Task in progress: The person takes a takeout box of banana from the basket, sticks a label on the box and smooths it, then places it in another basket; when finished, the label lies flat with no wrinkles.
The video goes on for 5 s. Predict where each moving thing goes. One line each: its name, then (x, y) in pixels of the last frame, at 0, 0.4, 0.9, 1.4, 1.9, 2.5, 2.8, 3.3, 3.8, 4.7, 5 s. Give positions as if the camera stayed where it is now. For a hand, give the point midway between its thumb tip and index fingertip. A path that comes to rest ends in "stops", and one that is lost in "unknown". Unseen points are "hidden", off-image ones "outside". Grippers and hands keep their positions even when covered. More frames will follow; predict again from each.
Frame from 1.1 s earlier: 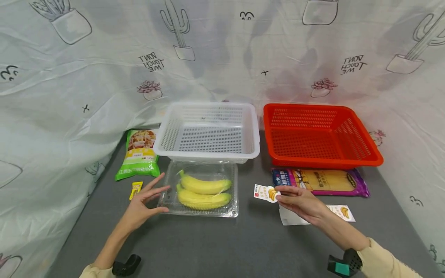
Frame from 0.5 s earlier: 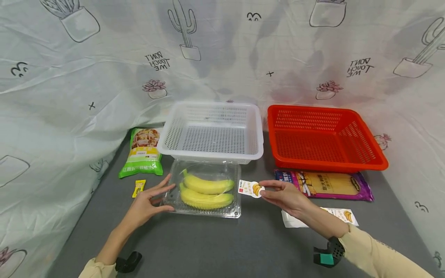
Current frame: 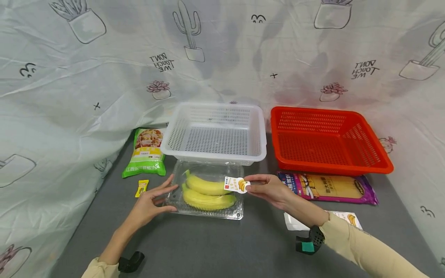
white banana label sticker: (236, 185) (225, 180) (215, 182) (209, 183) (208, 184) (208, 184) (208, 184) (206, 184) (208, 184) (207, 183) (207, 189)
right hand: (243, 185) (232, 179) (220, 177) (208, 175) (203, 177) (201, 175) (202, 171) (202, 185) (222, 203) (221, 209) (225, 216)

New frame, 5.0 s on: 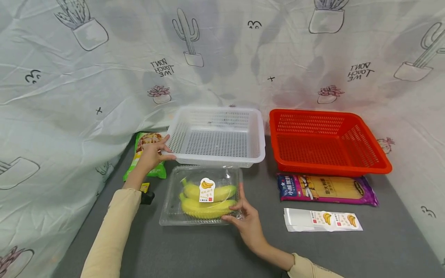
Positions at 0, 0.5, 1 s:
white banana label sticker: (207, 190) (213, 186) (219, 172)
clear plastic takeout box of bananas: (204, 195) (208, 193) (213, 180)
right hand: (225, 217) (234, 214) (243, 200)

